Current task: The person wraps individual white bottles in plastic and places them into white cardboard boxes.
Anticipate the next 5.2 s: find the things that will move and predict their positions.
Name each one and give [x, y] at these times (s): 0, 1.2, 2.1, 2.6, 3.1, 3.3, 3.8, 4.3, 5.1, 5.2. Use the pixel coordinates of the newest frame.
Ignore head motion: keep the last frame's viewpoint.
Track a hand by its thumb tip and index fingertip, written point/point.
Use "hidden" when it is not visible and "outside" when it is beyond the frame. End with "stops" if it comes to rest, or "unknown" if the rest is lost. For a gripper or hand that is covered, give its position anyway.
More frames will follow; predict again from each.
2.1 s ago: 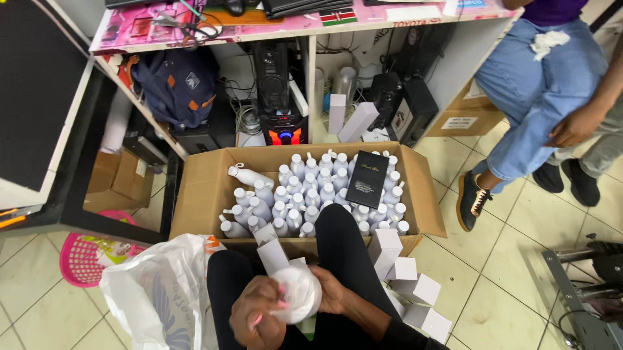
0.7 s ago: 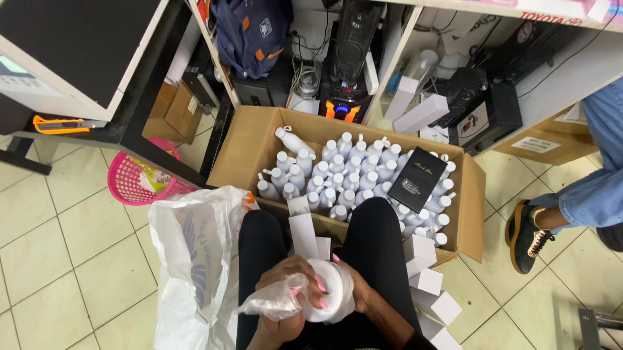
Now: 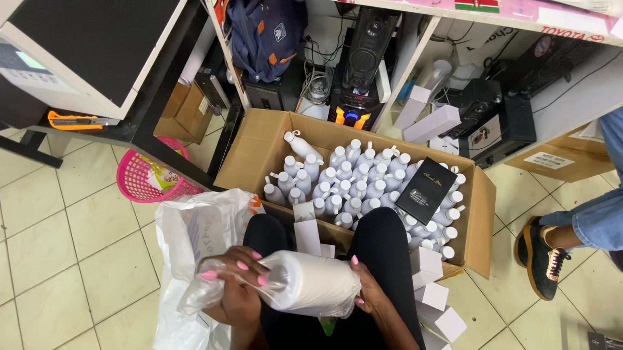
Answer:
white bottle: [310, 284] [305, 228] [365, 257] [368, 219] [339, 196] [344, 168] [325, 136] [327, 144] [352, 147] [352, 147]
clear plastic sleeve: [229, 287] [260, 220] [308, 276] [307, 253] [327, 220] [308, 205] [317, 213] stops
white bottle: [304, 148] [304, 148] [304, 148] [304, 148] [304, 148] [304, 148] [304, 148] [304, 148] [324, 148] [322, 145]
left hand: [219, 264]/[246, 271] [263, 212]/[255, 191] [315, 284]/[302, 259] [298, 265]/[302, 268] [286, 188]/[298, 192] [269, 182]/[272, 188] [307, 190]/[302, 204] [317, 190]/[310, 200] [312, 191]/[306, 198] [311, 190]/[305, 198]
right hand: [353, 257]/[338, 274] [348, 229]/[345, 229] [401, 209]/[377, 219] [424, 197]/[406, 200] [377, 194]/[380, 194] [362, 173]/[381, 174] [326, 140]/[331, 128] [335, 146]/[336, 132] [327, 160]/[317, 149] [324, 160]/[313, 146]

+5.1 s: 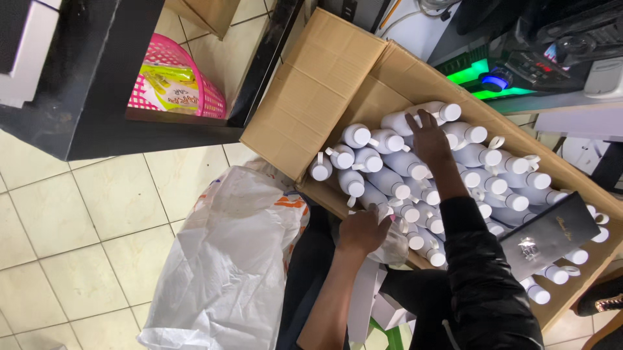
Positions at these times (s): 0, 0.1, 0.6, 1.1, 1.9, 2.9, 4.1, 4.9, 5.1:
clear plastic sleeve: [387, 247] [388, 248] [399, 239] outside outside outside hidden hidden hidden
white cardboard bottle box: [364, 297] [364, 297] [364, 297] [361, 289] outside outside outside outside outside
white bottle: [417, 119] [417, 118] [442, 126] [442, 126] [442, 126] [442, 126] [442, 126] hidden hidden
left hand: [390, 216]/[373, 211] [389, 215]/[372, 211] [388, 186]/[393, 187] [383, 253]/[339, 225] outside/[399, 335] outside outside outside outside
right hand: [414, 139]/[406, 116] [412, 143]/[404, 115] [417, 195]/[397, 185] outside outside outside outside [440, 338]/[456, 330] outside/[460, 347]

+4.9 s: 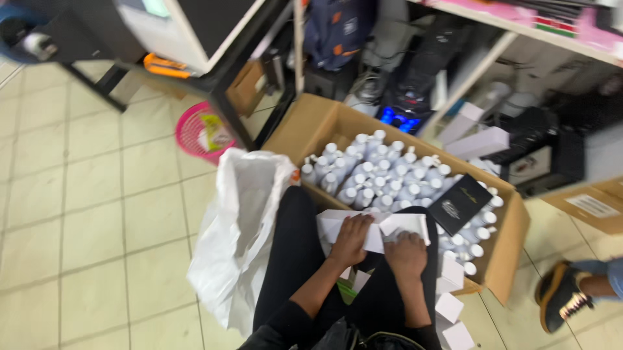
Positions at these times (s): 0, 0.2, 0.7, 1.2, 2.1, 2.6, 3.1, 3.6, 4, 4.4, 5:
white cardboard bottle box: [358, 231] [360, 233] [370, 222] [366, 230] [365, 233] [365, 231] [486, 262] [494, 337] [462, 325] [467, 315] hidden
left hand: [363, 246]/[374, 216] [364, 253]/[375, 219] [364, 242]/[359, 205] [372, 248]/[364, 208] [365, 252]/[362, 207] [373, 252]/[369, 214] [359, 226]/[343, 202] [356, 235]/[351, 213] [349, 242]/[349, 220] [341, 217]/[341, 208] [269, 266]/[224, 238]
right hand: [390, 242]/[400, 236] [395, 244]/[400, 236] [389, 224]/[411, 219] [372, 239]/[367, 217] [366, 236]/[364, 218] [359, 240]/[368, 219] [521, 292]/[574, 313] [502, 329]/[529, 341] [447, 324]/[458, 317] [454, 281]/[470, 279] [380, 245]/[382, 230]

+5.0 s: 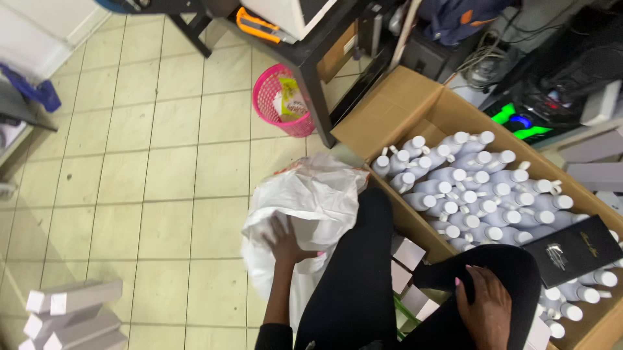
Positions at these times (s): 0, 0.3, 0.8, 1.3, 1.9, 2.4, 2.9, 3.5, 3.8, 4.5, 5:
white plastic shopping bag: [297, 224] [313, 224] [311, 223] [310, 229] [318, 221] [306, 237] [285, 243] stops
white cardboard bottle box: hidden hidden hidden hidden hidden [300, 245] [430, 322] [424, 249] [422, 270] [414, 246] [409, 249]
left hand: [323, 255]/[284, 214] [333, 259]/[335, 253] [317, 240]/[327, 245] [319, 299]/[315, 299] [313, 243]/[304, 229] [311, 261]/[283, 237] outside/[411, 312] [412, 238]/[428, 258] [414, 240]/[429, 248] [405, 221]/[416, 227] [407, 226]/[394, 228]
right hand: [459, 282]/[467, 265] [454, 270]/[467, 255] [342, 257]/[345, 253] [360, 267]/[361, 268] [362, 258]/[359, 259] [358, 257]/[356, 243] [416, 308]/[456, 272] [418, 284]/[469, 243] [413, 291]/[451, 252] [412, 298]/[443, 278] [411, 300]/[440, 271]

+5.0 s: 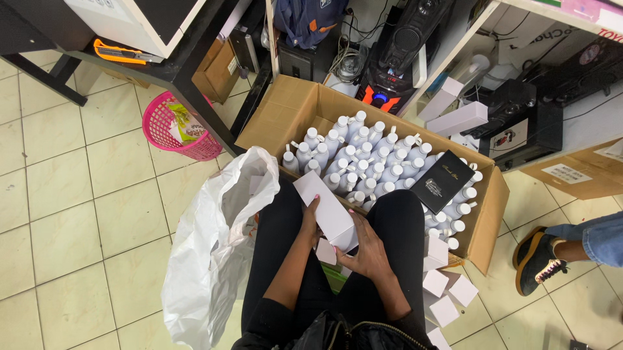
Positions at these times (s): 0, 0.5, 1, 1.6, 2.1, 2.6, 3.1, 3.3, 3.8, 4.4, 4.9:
white cardboard bottle box: [326, 210] [326, 210] [325, 210] [337, 200] [325, 197] [319, 195] stops
left hand: [319, 193]/[314, 204] [323, 189]/[312, 200] [319, 187]/[313, 198] [339, 195]/[343, 201] [331, 196]/[326, 196] [326, 194]/[327, 195] [326, 192]/[326, 201] [328, 189]/[321, 194] [324, 186]/[315, 191] [331, 190]/[321, 191] [324, 193]/[321, 194]
right hand: [337, 248]/[349, 213] [337, 248]/[350, 211] [335, 257]/[329, 229] [345, 238]/[367, 219] [331, 234]/[358, 220] [335, 232]/[351, 220] [330, 235]/[348, 227] [336, 228]/[353, 232] [338, 231]/[347, 230] [338, 240]/[346, 244] [332, 241]/[331, 232]

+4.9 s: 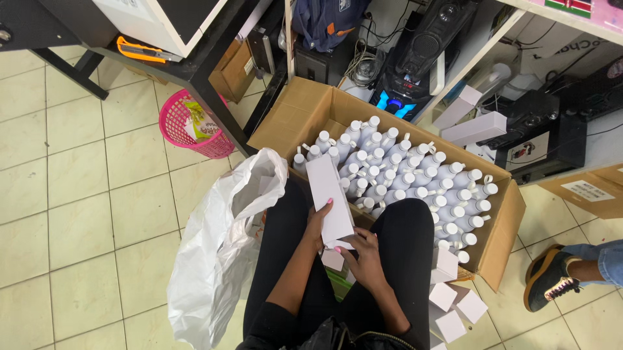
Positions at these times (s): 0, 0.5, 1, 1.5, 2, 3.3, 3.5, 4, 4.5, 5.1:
white cardboard bottle box: [330, 198] [329, 197] [327, 190] [329, 190] [337, 189] [311, 197] [254, 187] [352, 200] [342, 232] [362, 257]
white bottle in plastic sleeve: hidden hidden hidden hidden hidden [385, 237] [372, 232] [427, 197] [388, 197] [373, 218]
left hand: [332, 200]/[329, 200] [327, 197]/[327, 196] [326, 195]/[321, 193] [332, 200]/[311, 187] [354, 221]/[312, 184] [333, 231]/[297, 201] [293, 218]/[278, 221] [362, 201]/[335, 187] [343, 192]/[346, 197] [355, 183]/[367, 185]
right hand: [338, 248]/[338, 239] [349, 241]/[357, 234] [347, 235]/[359, 236] [359, 236]/[366, 240] [365, 226]/[366, 215] [400, 223]/[384, 219] [410, 228]/[399, 218] [427, 229]/[409, 231] [408, 224]/[401, 230] [400, 222]/[384, 212]

